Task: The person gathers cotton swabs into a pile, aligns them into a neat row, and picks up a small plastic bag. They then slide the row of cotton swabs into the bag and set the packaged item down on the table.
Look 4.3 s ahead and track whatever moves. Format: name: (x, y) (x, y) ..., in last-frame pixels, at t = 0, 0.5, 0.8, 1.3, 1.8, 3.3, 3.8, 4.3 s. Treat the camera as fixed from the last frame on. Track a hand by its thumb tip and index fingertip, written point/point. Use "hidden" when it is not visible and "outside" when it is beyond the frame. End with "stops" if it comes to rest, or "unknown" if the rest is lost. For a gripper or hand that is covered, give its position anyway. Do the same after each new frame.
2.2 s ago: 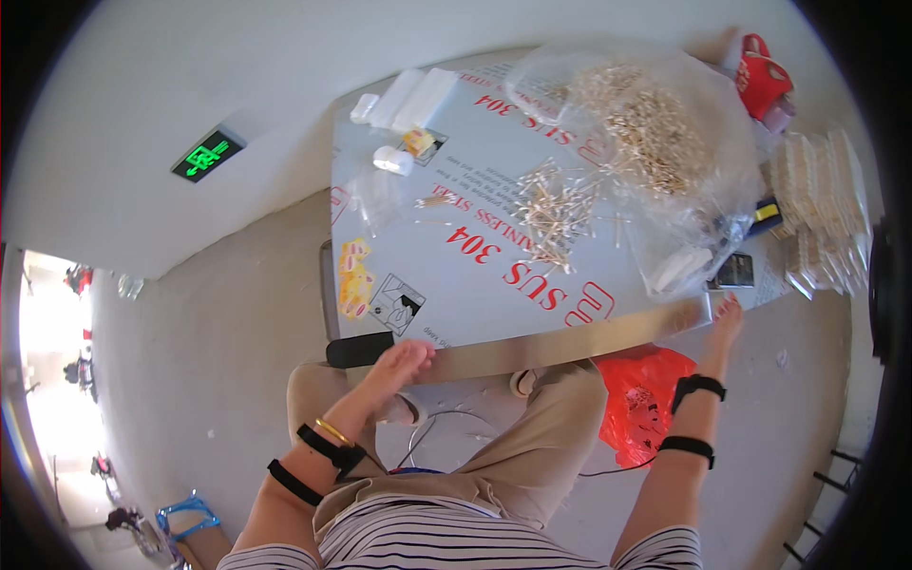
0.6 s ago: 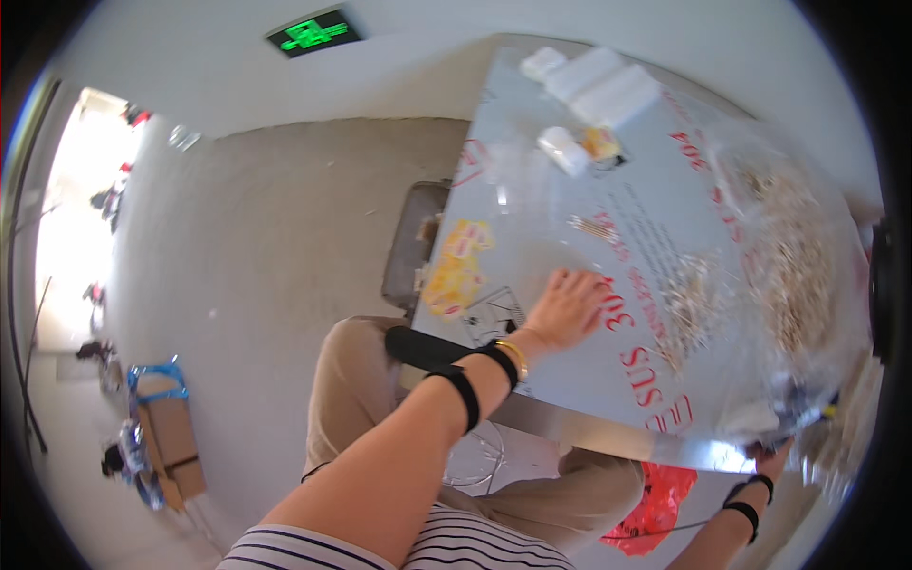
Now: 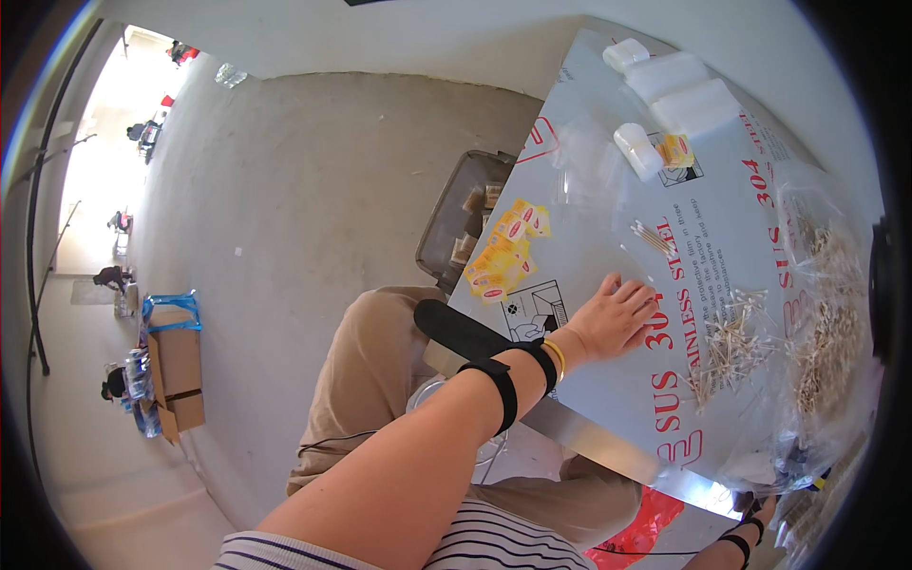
bunch of wooden cotton swabs: (735, 342) (735, 342) (735, 342) (735, 342) (735, 342) (638, 297) (643, 316) (630, 318)
smartphone in patterned case: (750, 503) (751, 506) (749, 503) (772, 507) (777, 501) (770, 507) stops
left hand: (643, 332)/(651, 309) (647, 334)/(656, 309) (644, 331)/(649, 309) (640, 326)/(647, 306) (633, 321)/(640, 301) (608, 330)/(614, 320) (651, 301)/(662, 250) (614, 333)/(629, 275)
right hand: (778, 485)/(767, 482) (779, 490)/(769, 487) (775, 496)/(769, 493) (771, 515)/(769, 507) (785, 483)/(797, 482) (631, 314)/(648, 292) (642, 373)/(670, 348) (669, 346)/(681, 335)

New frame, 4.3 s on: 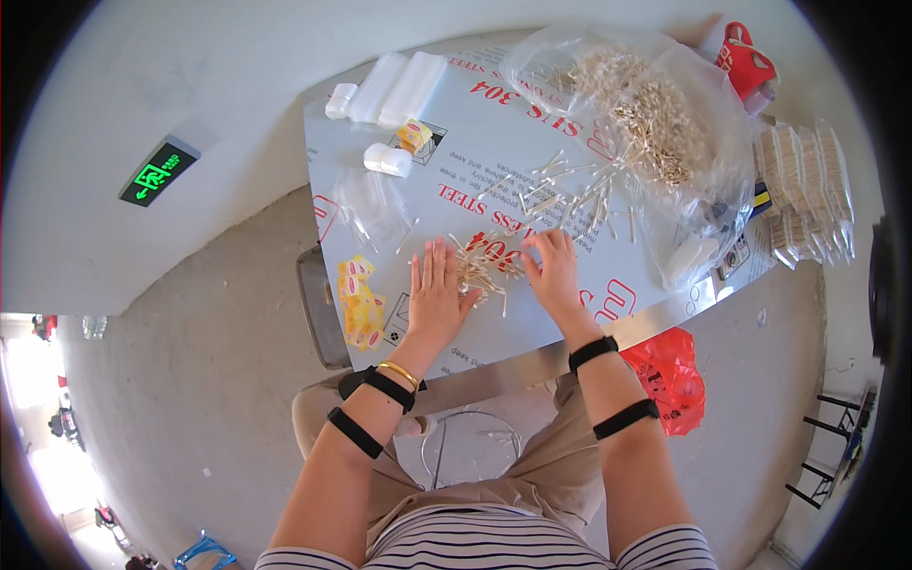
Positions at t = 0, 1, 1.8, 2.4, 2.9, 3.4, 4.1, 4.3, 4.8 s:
single cotton swab: (524, 249) (569, 257) (640, 328) hidden hidden hidden hidden hidden hidden
single cotton swab: hidden hidden hidden (529, 208) (576, 282) (693, 395) hidden hidden hidden
left hand: (479, 291)/(451, 246) (475, 296)/(464, 256) (466, 292)/(453, 255) (472, 296)/(457, 258) (472, 297)/(461, 260) (457, 289)/(446, 253) (412, 272)/(405, 236) (412, 256)/(412, 224) (442, 267)/(453, 250)
right hand: (525, 259)/(524, 244) (576, 267)/(575, 267) (639, 335)/(639, 329) (526, 226)/(532, 206) (577, 293)/(583, 290) (689, 397)/(691, 401) (489, 326)/(507, 283) (490, 310)/(511, 267) (503, 290)/(510, 258)

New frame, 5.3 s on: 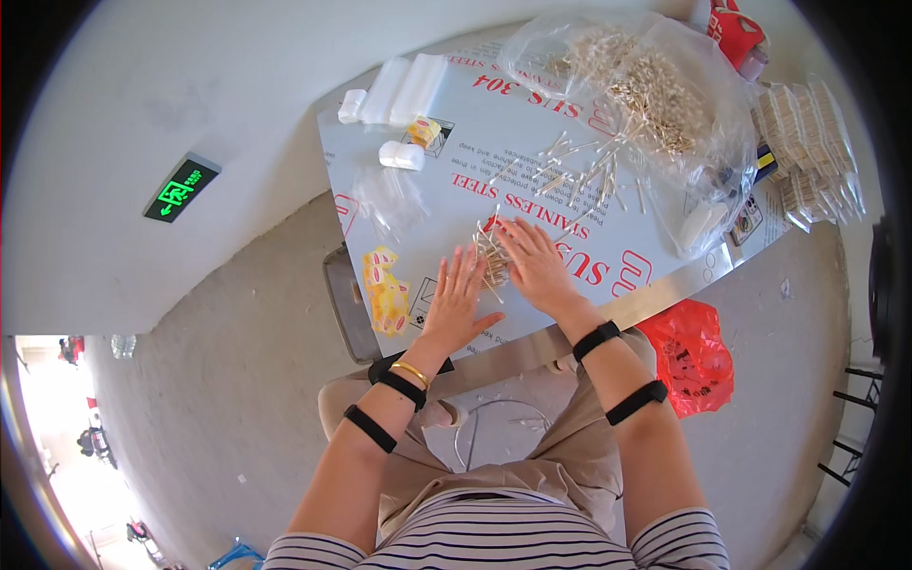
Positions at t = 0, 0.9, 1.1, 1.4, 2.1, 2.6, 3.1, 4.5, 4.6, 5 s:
single cotton swab: hidden hidden hidden hidden hidden (476, 221) (486, 228) (543, 186) (611, 208) (719, 371)
left hand: (492, 298)/(475, 254) (499, 270)/(466, 227) (496, 255)/(461, 213) (496, 268)/(474, 227) (489, 291)/(493, 267) (494, 290)/(495, 269) (496, 290)/(495, 272) (496, 287)/(496, 270) (495, 289)/(494, 269) (476, 282)/(471, 255)
right hand: (510, 264)/(500, 232) (519, 268)/(519, 225) (517, 255)/(521, 214) (527, 250)/(519, 219) (515, 238)/(509, 224) (476, 221)/(477, 221) (487, 227)/(490, 232) (553, 192)/(551, 185) (621, 213)/(619, 207) (721, 369)/(726, 365)

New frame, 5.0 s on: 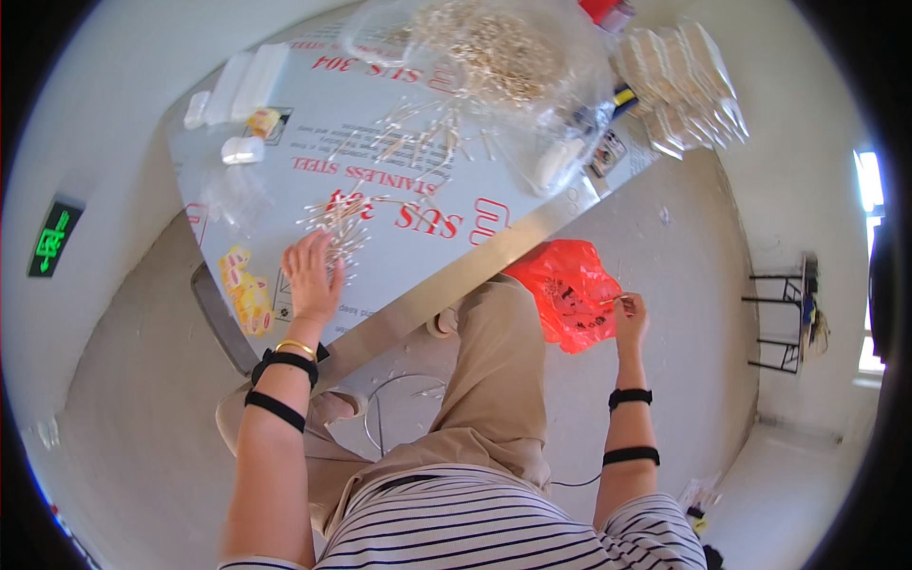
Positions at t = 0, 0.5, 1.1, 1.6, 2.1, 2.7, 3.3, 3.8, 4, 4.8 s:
left hand: (336, 261)/(326, 234) (290, 272)/(284, 255) (293, 282)/(291, 271) (310, 268)/(307, 265) (330, 261)/(326, 241) (320, 253)/(317, 249) (349, 253)/(319, 212) (343, 251)/(305, 210) (296, 259)/(288, 223) (315, 231)/(309, 218)
right hand: (612, 297)/(617, 292) (521, 256)/(524, 243) (336, 270)/(333, 241) (355, 233)/(354, 229) (355, 258)/(359, 246) (365, 231)/(366, 228) (360, 235)/(338, 208) (368, 232)/(353, 202) (381, 217)/(369, 189) (393, 217)/(386, 191)

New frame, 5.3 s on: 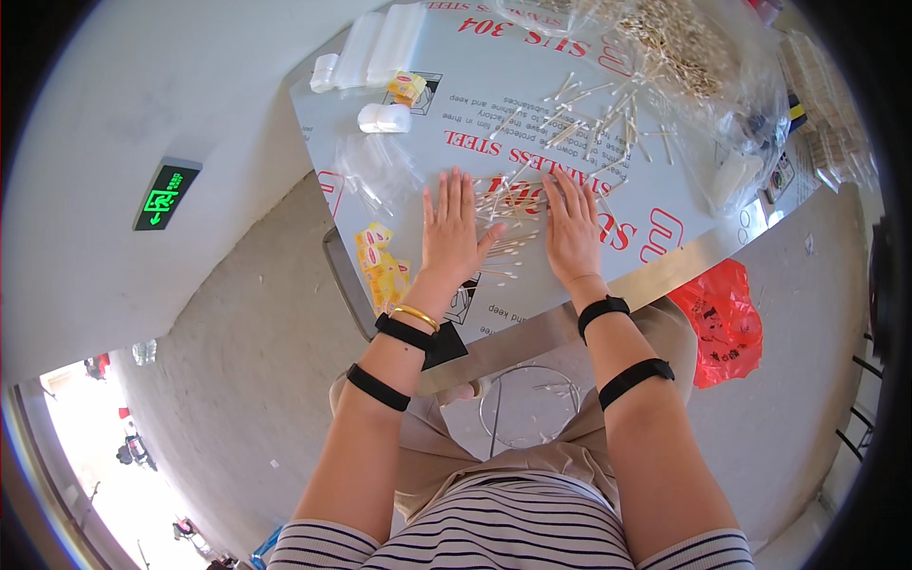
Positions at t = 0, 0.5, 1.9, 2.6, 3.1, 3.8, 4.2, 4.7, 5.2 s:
right hand: (554, 214)/(548, 177) (553, 215)/(548, 177) (551, 213)/(548, 175) (549, 211)/(545, 175) (549, 210)/(544, 176) (549, 210)/(546, 176) (557, 205)/(554, 187) (561, 194)/(562, 188) (545, 182)/(547, 175)

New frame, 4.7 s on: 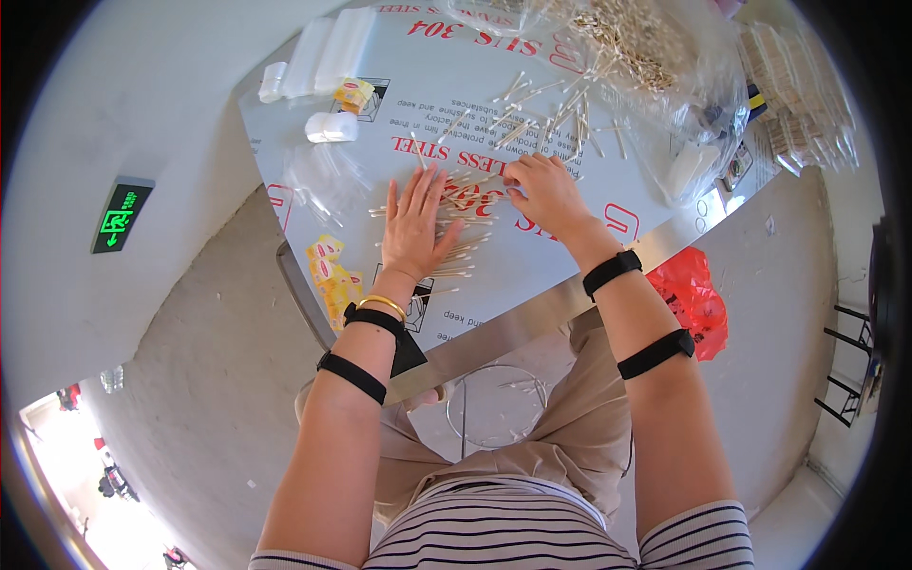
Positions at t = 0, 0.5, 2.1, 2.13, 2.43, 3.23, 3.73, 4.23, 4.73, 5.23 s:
bunch of wooden cotton swabs: (459, 225) (450, 221) (438, 227) (438, 227) (438, 227) (445, 252) (448, 257) (454, 257) (455, 261) (444, 271)
left hand: (460, 221)/(442, 170) (461, 215)/(442, 167) (438, 334)/(444, 327) (437, 331)/(443, 324) (433, 300)/(416, 282) (422, 245)/(424, 229) (425, 248)/(433, 236) (466, 275)/(432, 229) (467, 285)/(439, 237) (446, 290)/(416, 246)
right hand: (512, 194)/(513, 188) (496, 183)/(497, 175) (680, 340)/(681, 331) (668, 337)/(669, 327) (530, 331)/(534, 297) (477, 259)/(470, 231) (478, 245)/(461, 227) (485, 261)/(467, 232) (481, 265)/(470, 231) (467, 275)/(458, 233)

